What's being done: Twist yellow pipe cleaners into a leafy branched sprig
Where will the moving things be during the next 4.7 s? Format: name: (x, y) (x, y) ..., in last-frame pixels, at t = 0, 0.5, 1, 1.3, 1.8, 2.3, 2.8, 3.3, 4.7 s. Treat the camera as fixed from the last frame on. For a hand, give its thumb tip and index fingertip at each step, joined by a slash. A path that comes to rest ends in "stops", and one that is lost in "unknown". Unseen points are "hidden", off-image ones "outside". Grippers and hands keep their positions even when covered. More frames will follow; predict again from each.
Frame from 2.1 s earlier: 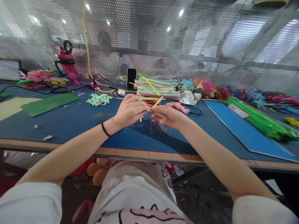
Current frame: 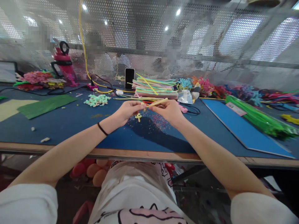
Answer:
yellow pipe cleaner sprig: (150, 105) (146, 110) (148, 112) (149, 114) (147, 113) (145, 110) (146, 110) (143, 108) (145, 105)
left hand: (148, 107)/(146, 107) (147, 106)/(145, 107) (147, 111)/(144, 104) (148, 112)/(144, 107) (150, 112)/(146, 112) (149, 107)/(145, 108) (149, 108)/(147, 102) (151, 111)/(147, 112) (146, 108)/(145, 110)
right hand: (149, 107)/(148, 107) (149, 107)/(149, 113) (147, 109)/(148, 112) (147, 111)/(150, 116) (147, 111)/(150, 114) (146, 113)/(147, 116) (146, 114)/(149, 118) (151, 111)/(150, 115) (148, 115)/(148, 114)

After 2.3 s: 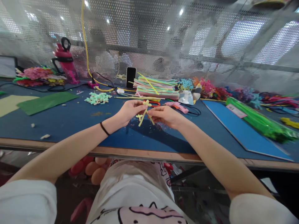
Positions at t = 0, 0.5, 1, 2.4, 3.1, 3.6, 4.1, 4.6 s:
left hand: (150, 107)/(147, 107) (150, 108)/(148, 101) (152, 111)/(149, 112) (148, 107)/(147, 109) (149, 111)/(148, 112) stops
right hand: (148, 112)/(148, 115) (148, 113)/(150, 118) (152, 111)/(151, 114) (150, 114)/(149, 113) (148, 111)/(149, 109) (154, 111)/(152, 111) (155, 111)/(153, 112) (150, 110)/(155, 113)

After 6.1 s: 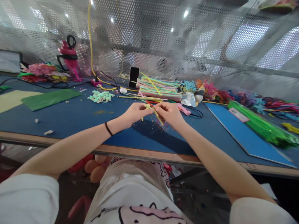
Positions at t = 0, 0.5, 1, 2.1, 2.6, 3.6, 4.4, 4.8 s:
yellow pipe cleaner sprig: (150, 108) (149, 108) (148, 107) (150, 102) (147, 102) (152, 106) (151, 104) (151, 103)
left hand: (155, 111)/(151, 114) (150, 110)/(150, 110) (152, 106)/(149, 112) (151, 105)/(151, 99) (153, 105)/(150, 110) (154, 109)/(151, 111) stops
right hand: (154, 106)/(155, 112) (151, 111)/(151, 113) (154, 109)/(150, 109) (155, 107)/(155, 105) (151, 112)/(150, 105) (152, 110)/(153, 114) (152, 111)/(153, 110) (156, 108)/(157, 111)

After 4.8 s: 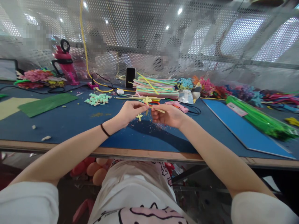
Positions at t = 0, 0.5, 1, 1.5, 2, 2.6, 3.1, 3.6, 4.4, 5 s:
yellow pipe cleaner sprig: (148, 103) (147, 103) (150, 104) (151, 102) (151, 102) (154, 105) (150, 104) (152, 103) (144, 103) (146, 105)
right hand: (152, 107)/(154, 111) (150, 109)/(151, 109) (153, 107)/(152, 108) (154, 108)/(151, 108) (154, 107)/(150, 108) (150, 108)/(158, 111) (152, 110)/(150, 110) (151, 109)/(153, 112) (146, 112)/(151, 116) (150, 108)/(151, 108)

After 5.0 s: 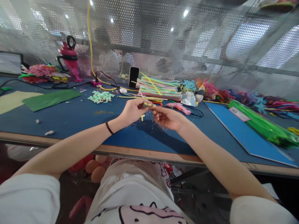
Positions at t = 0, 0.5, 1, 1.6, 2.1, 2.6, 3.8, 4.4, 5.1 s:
yellow pipe cleaner sprig: (149, 105) (149, 106) (150, 106) (148, 108) (149, 111) (149, 106) (150, 110) (153, 108) (144, 114)
left hand: (152, 107)/(152, 107) (150, 108)/(151, 108) (152, 109)/(152, 102) (150, 110)/(148, 113) (149, 111)/(153, 109) (154, 110)/(153, 110) (149, 112)/(153, 110) (151, 113)/(156, 104) (151, 113)/(149, 115)

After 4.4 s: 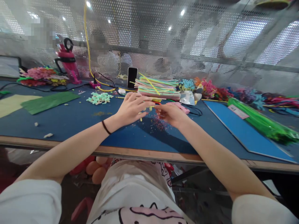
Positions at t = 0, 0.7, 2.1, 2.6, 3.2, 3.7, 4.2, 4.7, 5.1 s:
yellow pipe cleaner sprig: (151, 108) (143, 114) (151, 104) (150, 101) (151, 105) (154, 104) (150, 111) stops
left hand: (149, 112)/(154, 104) (149, 112)/(147, 114) (150, 107)/(147, 110) (152, 106)/(149, 108) (150, 112)/(149, 113) (153, 112)/(149, 117) (150, 108)/(148, 108) (150, 108)/(148, 112) (151, 108)/(149, 111)
right hand: (153, 107)/(156, 109) (152, 112)/(149, 113) (151, 108)/(153, 113) (152, 106)/(151, 107) (150, 110)/(152, 113) (150, 107)/(153, 112) (148, 113)/(151, 116) (150, 109)/(149, 113) (150, 108)/(151, 113)

